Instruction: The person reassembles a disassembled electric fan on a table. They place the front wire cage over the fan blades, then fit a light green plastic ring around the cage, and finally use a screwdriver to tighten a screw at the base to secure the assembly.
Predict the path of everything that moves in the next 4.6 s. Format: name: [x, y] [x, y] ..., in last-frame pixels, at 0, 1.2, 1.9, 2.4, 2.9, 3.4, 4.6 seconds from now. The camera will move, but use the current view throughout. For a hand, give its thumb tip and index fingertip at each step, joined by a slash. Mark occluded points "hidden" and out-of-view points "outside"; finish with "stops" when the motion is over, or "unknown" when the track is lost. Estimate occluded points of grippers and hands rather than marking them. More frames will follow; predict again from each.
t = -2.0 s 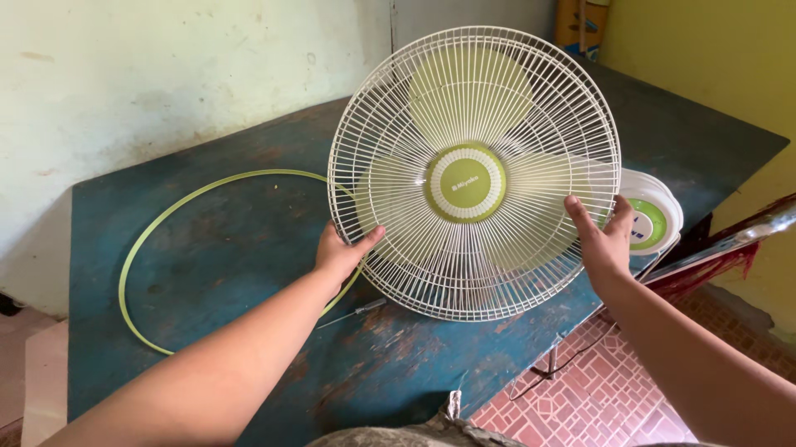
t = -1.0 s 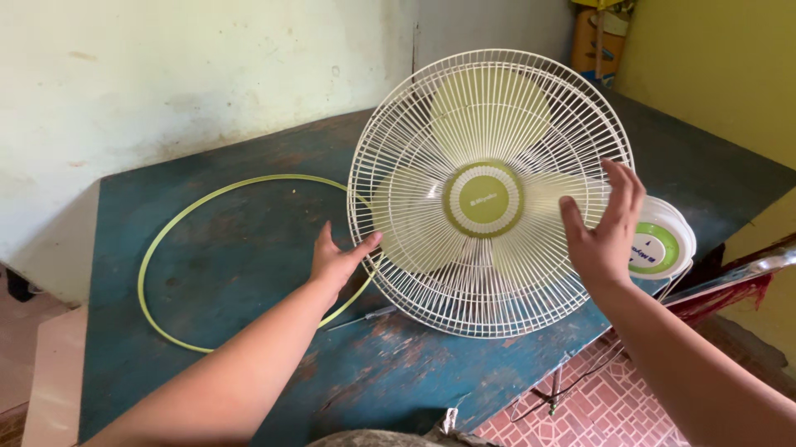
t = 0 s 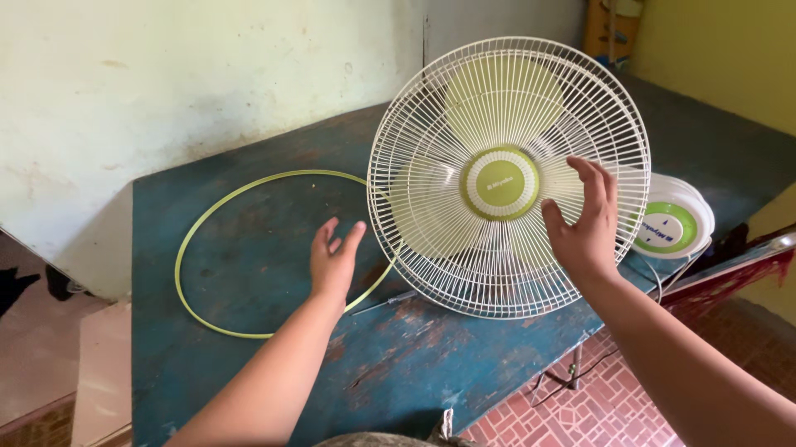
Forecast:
light green plastic ring: [289, 253] [289, 253] [277, 243] [256, 225] [243, 203] [179, 93] [192, 105]
left hand: [359, 225]/[334, 218] [346, 314]/[343, 299] [339, 302]/[341, 300] [301, 266]/[305, 263] [278, 238]/[282, 232] [254, 189]/[253, 186] [187, 223]/[199, 213]
right hand: [550, 204]/[571, 161] [401, 251]/[397, 227] [394, 268]/[385, 246] [393, 262]/[384, 241] [395, 244]/[389, 219] [397, 186]/[396, 168] [428, 47]/[413, 61]

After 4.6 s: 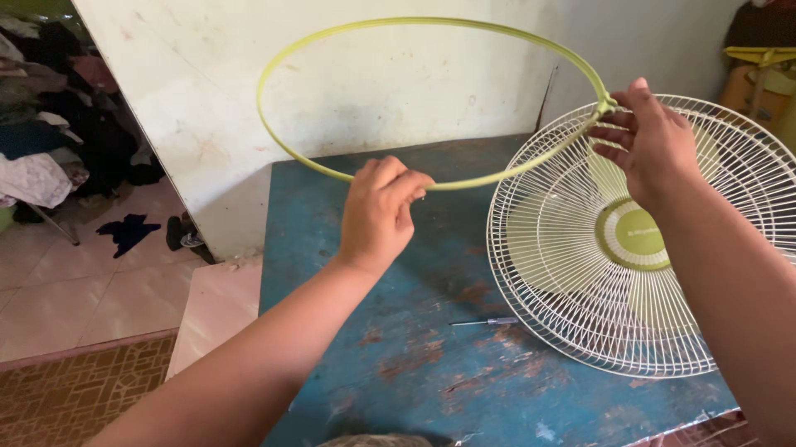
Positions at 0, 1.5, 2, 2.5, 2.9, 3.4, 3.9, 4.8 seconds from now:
white front wire cage with green hub: [642, 232] [642, 232] [642, 232] [642, 232] [642, 232] [652, 229] [669, 236] [684, 246]
light green plastic ring: [433, 103] [642, 182] [640, 217] [620, 231] [625, 230] [635, 228] [642, 221] [641, 233]
left hand: [408, 193]/[426, 186] [453, 200]/[432, 187] [480, 219]/[473, 215] [470, 216]/[468, 218] [478, 214]/[481, 215] [479, 211]/[486, 214] [498, 149]/[504, 161] [537, 116]/[531, 137]
right hand: [638, 89]/[610, 99] outside outside [787, 273]/[784, 261] [787, 275]/[779, 264] outside outside outside

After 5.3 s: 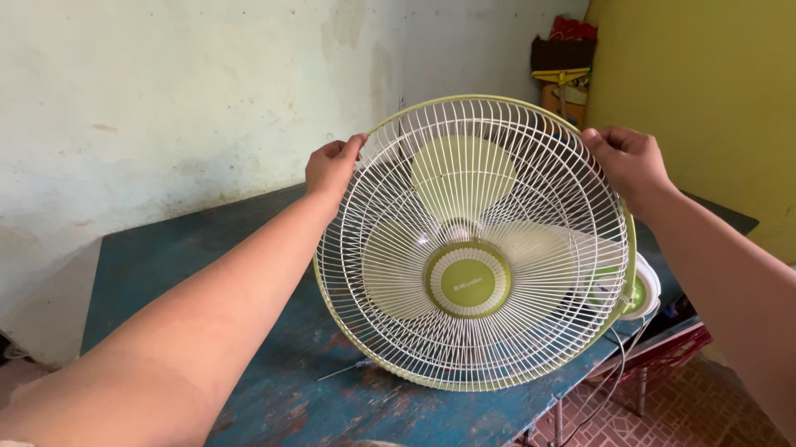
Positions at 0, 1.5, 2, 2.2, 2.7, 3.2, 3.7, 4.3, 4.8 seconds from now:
white front wire cage with green hub: [469, 263] [458, 255] [468, 250] [467, 231] [460, 224] [451, 219] [438, 223] [382, 244] [366, 260]
light green plastic ring: [474, 242] [461, 240] [472, 241] [470, 227] [463, 235] [459, 233] [455, 246] [411, 264] [400, 275]
left hand: [362, 139]/[356, 166] [308, 232]/[325, 238] [336, 251]/[337, 270] [337, 225]/[337, 244] [336, 218]/[333, 243] [326, 212]/[326, 249] [311, 220]/[323, 253] [261, 267]/[284, 296] [270, 331]/[283, 329]
right hand: [585, 131]/[581, 146] [614, 199]/[594, 194] [624, 224]/[599, 223] [619, 215]/[604, 216] [603, 216]/[593, 216] [605, 213]/[588, 211] [599, 209]/[582, 192] [534, 183]/[513, 170] [511, 184]/[495, 177]

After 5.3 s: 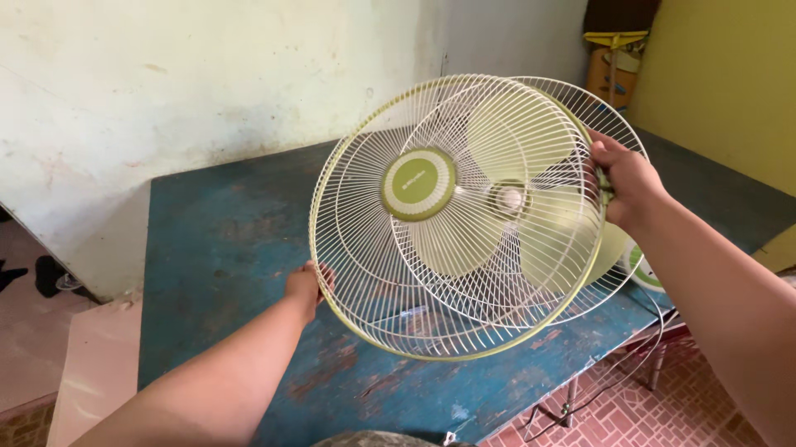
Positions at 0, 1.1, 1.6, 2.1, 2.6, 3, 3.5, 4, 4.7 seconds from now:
white front wire cage with green hub: [433, 202] [508, 195] [506, 198] [512, 183] [522, 168] stops
light green plastic ring: [456, 220] [511, 204] [510, 206] [514, 197] stops
left hand: [312, 262]/[322, 268] [377, 221]/[386, 228] [374, 221]/[381, 227] [379, 206]/[382, 213] [385, 174]/[391, 185] [387, 163]/[382, 181] [385, 162]/[383, 173] stops
right hand: [597, 145]/[576, 132] [653, 188]/[645, 188] [647, 190]/[641, 189] [647, 179]/[641, 178] [643, 167]/[637, 177] [633, 182]/[632, 189] [632, 181]/[629, 188] [639, 186]/[637, 194] [632, 181]/[631, 190]

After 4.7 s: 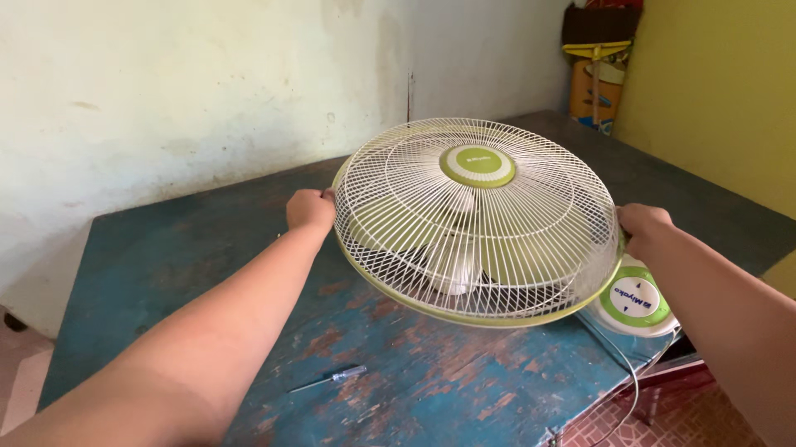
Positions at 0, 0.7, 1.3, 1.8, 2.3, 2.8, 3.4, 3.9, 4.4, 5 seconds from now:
left hand: [331, 189]/[328, 201] [335, 184]/[330, 197] [329, 177]/[327, 186] [335, 164]/[332, 172] [338, 176]/[333, 183] [323, 194]/[319, 200] [321, 215]/[325, 211] [337, 239]/[341, 237] [345, 249]/[347, 242] [326, 221]/[330, 221]
right hand: [608, 208]/[608, 218] [602, 207]/[602, 215] [593, 216]/[593, 223] [586, 210]/[588, 220] [594, 209]/[593, 207] [606, 215]/[603, 210] [610, 240]/[603, 249] [612, 256]/[601, 261] [603, 268]/[594, 263] [624, 241]/[615, 238]

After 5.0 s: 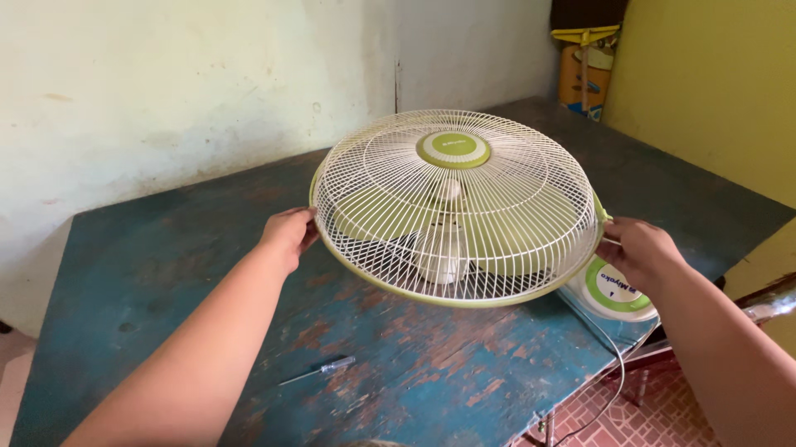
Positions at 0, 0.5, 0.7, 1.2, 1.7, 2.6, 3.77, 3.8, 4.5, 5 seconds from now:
light green plastic ring: [456, 210] [457, 212] [457, 212] [454, 216] [456, 222] [463, 235] [461, 237] [460, 237] [465, 235] [466, 228]
left hand: [314, 209]/[318, 209] [312, 201]/[313, 199] [309, 194]/[313, 197] [308, 192]/[313, 197] [312, 179]/[312, 190] [431, 132]/[404, 115] [457, 144]/[430, 125] [456, 144]/[429, 125] [463, 149]/[435, 123] [461, 150]/[434, 127]
right hand: [609, 221]/[601, 219] [603, 210]/[594, 210] [598, 194]/[593, 204] [584, 186]/[582, 197] [570, 179]/[571, 192] [549, 157]/[543, 166] [527, 132]/[524, 150] [528, 129]/[525, 147] [525, 123]/[521, 144] [472, 112]/[498, 106]

